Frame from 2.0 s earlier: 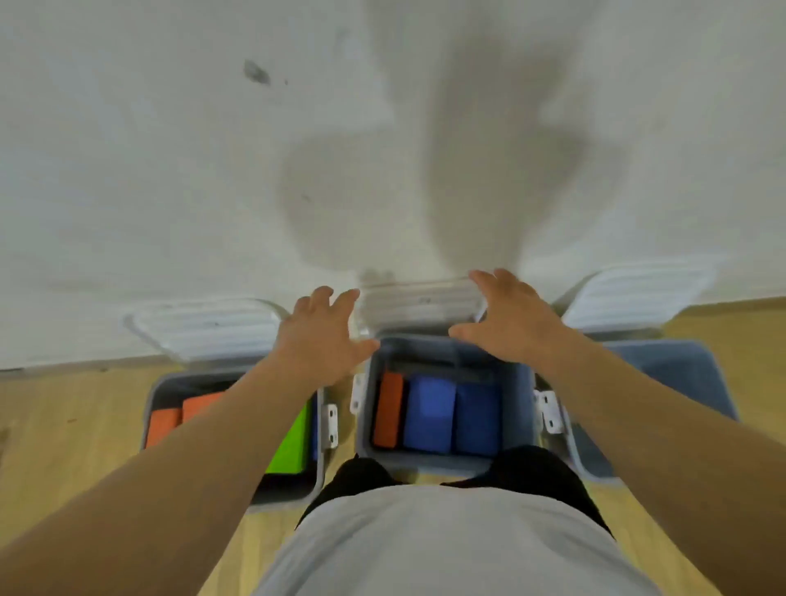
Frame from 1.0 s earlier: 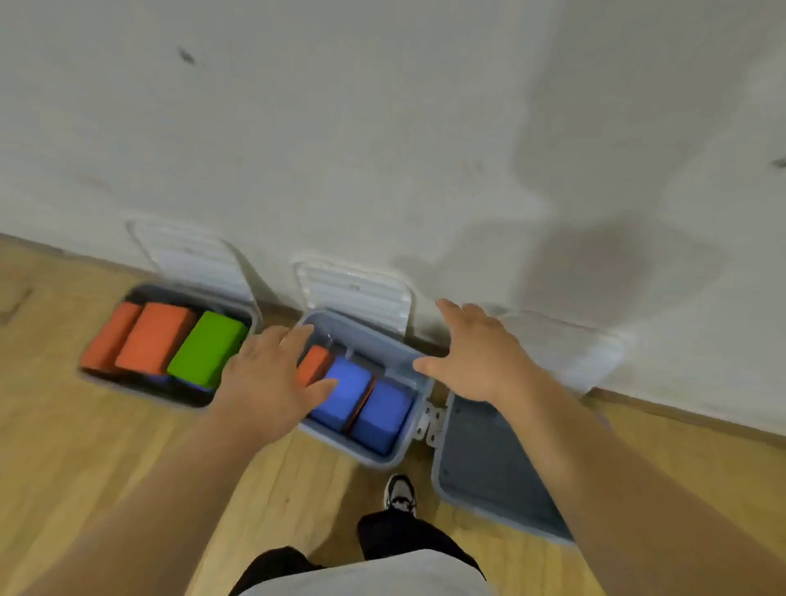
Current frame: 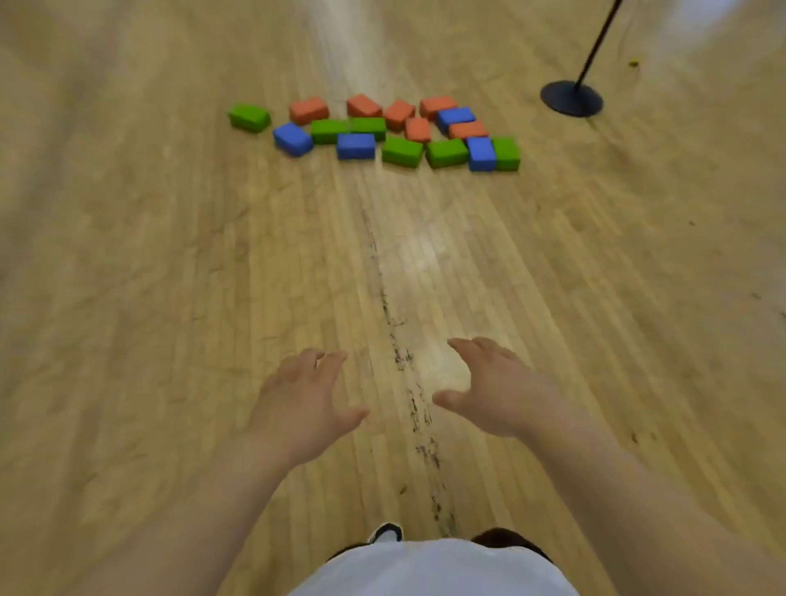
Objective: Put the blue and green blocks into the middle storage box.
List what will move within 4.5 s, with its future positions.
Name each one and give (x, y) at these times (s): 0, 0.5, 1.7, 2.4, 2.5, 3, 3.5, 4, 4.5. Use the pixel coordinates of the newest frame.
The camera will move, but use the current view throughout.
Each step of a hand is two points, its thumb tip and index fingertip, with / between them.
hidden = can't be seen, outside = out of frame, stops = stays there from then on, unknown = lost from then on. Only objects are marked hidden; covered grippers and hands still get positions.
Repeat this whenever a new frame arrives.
blue foam block: (292, 139) (292, 139) (292, 139) (292, 139) (292, 139) (292, 139) (277, 140) (274, 124) (285, 79)
green foam block: (329, 130) (329, 130) (329, 130) (329, 130) (329, 130) (329, 130) (315, 139) (310, 126) (310, 93)
left hand: (371, 400)/(343, 344) (373, 245)/(338, 220) (254, 49)/(234, 40) outside (251, 0)/outside (260, 71)/(251, 67) (278, 138)/(266, 128) (272, 120)/(266, 114) (281, 69)/(284, 65)
right hand: (432, 392)/(452, 332) (425, 247)/(430, 215) (295, 42)/(300, 28) outside outside (277, 67)/(275, 60) (296, 137)/(290, 124) (291, 119)/(285, 113) (289, 75)/(299, 73)

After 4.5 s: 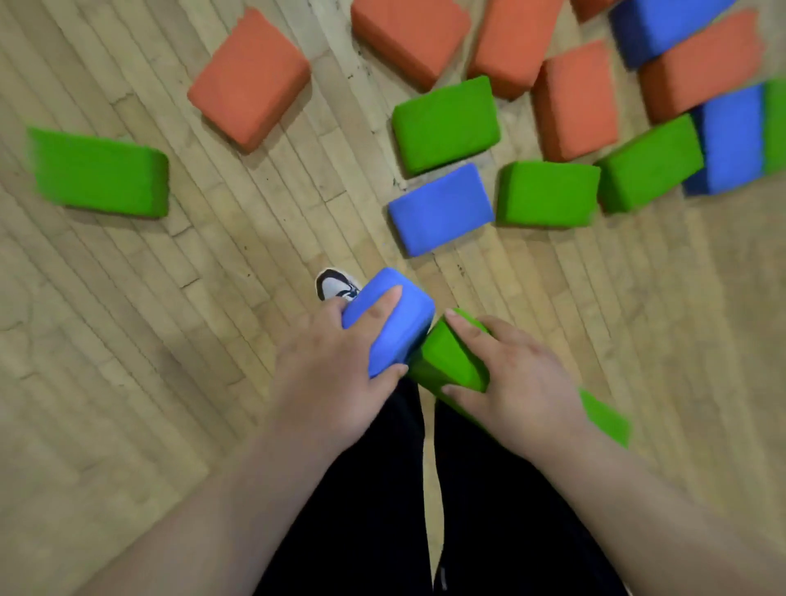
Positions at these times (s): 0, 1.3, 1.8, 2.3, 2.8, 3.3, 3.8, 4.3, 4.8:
blue foam block: (391, 320) outside outside outside outside outside outside outside outside
green foam block: (504, 379) outside outside outside outside outside outside outside outside
left hand: (401, 366)/(382, 287) outside outside outside outside outside outside outside outside
right hand: (444, 395)/(451, 309) outside outside outside outside outside outside outside outside

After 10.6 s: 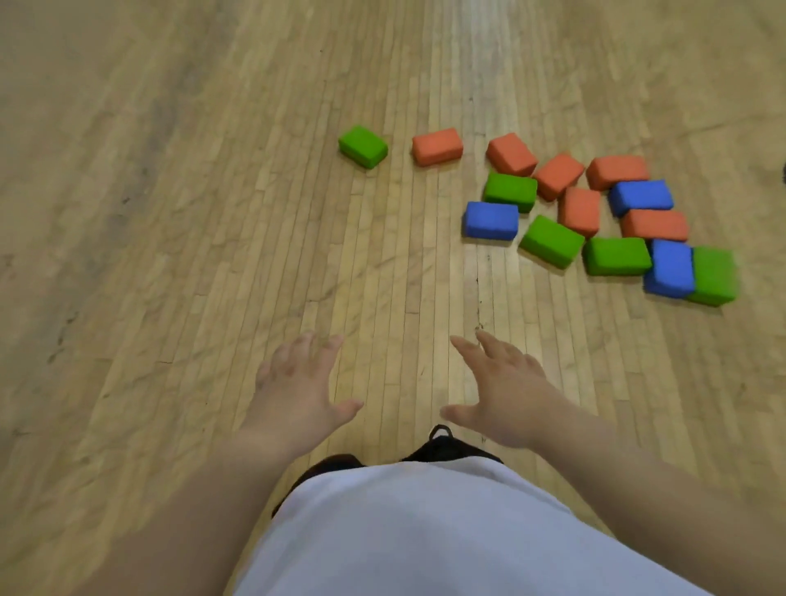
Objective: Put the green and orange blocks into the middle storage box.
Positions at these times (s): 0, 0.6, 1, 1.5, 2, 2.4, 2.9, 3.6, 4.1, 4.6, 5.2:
green foam block: (362, 145) (362, 145) (362, 145) (362, 145) (362, 145) (361, 142) (377, 130) (420, 131) (408, 125) (348, 30) outside
orange foam block: (437, 146) (437, 146) (437, 146) (437, 146) (437, 146) (437, 146) (437, 146) (449, 143) (435, 128) (379, 25) outside
left hand: (363, 392)/(334, 328) (346, 155)/(326, 121) (349, 54)/(340, 20) outside (329, 20)/(319, 8) (353, 129)/(337, 120) (371, 108)/(364, 100) (420, 108)/(413, 97) (413, 104)/(408, 92) (353, 1)/outside outside
right hand: (439, 406)/(455, 329) (408, 150)/(420, 108) (399, 55)/(414, 24) outside (365, 18)/(367, 9) (370, 134)/(365, 119) (387, 124)/(391, 103) (444, 128)/(456, 123) (435, 113)/(443, 106) (375, 9)/outside outside

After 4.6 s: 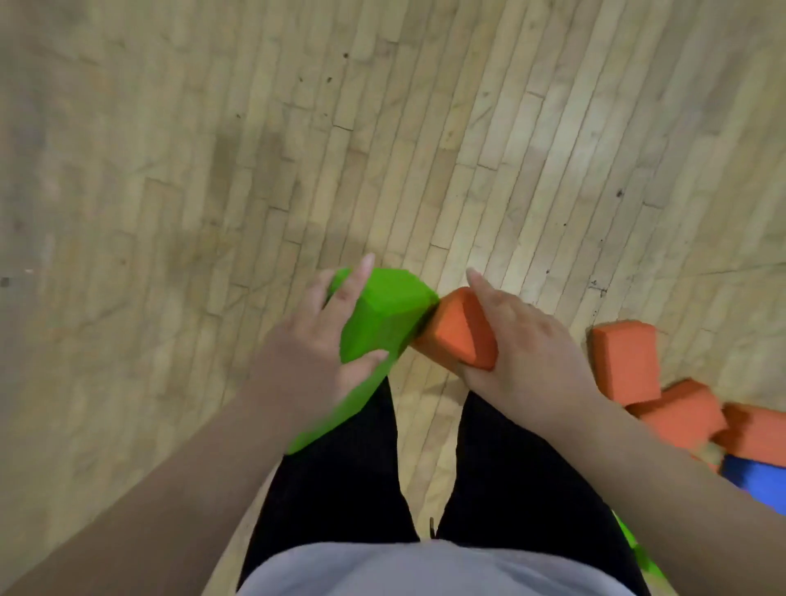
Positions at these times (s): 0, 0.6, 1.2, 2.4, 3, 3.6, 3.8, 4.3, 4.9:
green foam block: (366, 344) outside outside outside outside outside outside outside outside
orange foam block: (457, 332) outside outside outside outside outside outside outside outside
left hand: (388, 360)/(362, 258) outside outside outside outside outside outside outside outside
right hand: (455, 367)/(473, 276) outside outside outside outside outside outside outside outside

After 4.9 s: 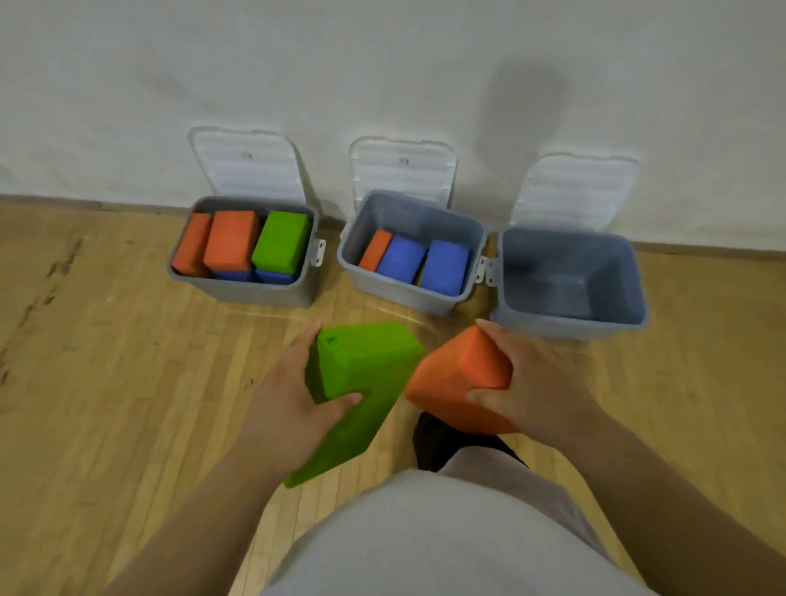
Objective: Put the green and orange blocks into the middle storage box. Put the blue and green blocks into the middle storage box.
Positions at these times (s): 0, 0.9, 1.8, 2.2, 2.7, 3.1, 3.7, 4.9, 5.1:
green foam block: (356, 393) (344, 163) (368, 230) (371, 193) (371, 193) (371, 193) (371, 193) hidden hidden
orange foam block: (464, 381) (401, 185) (398, 254) (400, 221) (400, 221) (400, 221) (400, 221) hidden hidden
left hand: (361, 395)/(317, 317) (355, 156)/(338, 133) (380, 220)/(370, 202) (381, 170)/(374, 156) outside outside outside unknown
right hand: (464, 398)/(480, 319) (401, 178)/(413, 162) (391, 246)/(399, 227) (404, 172)/(420, 158) outside outside outside unknown

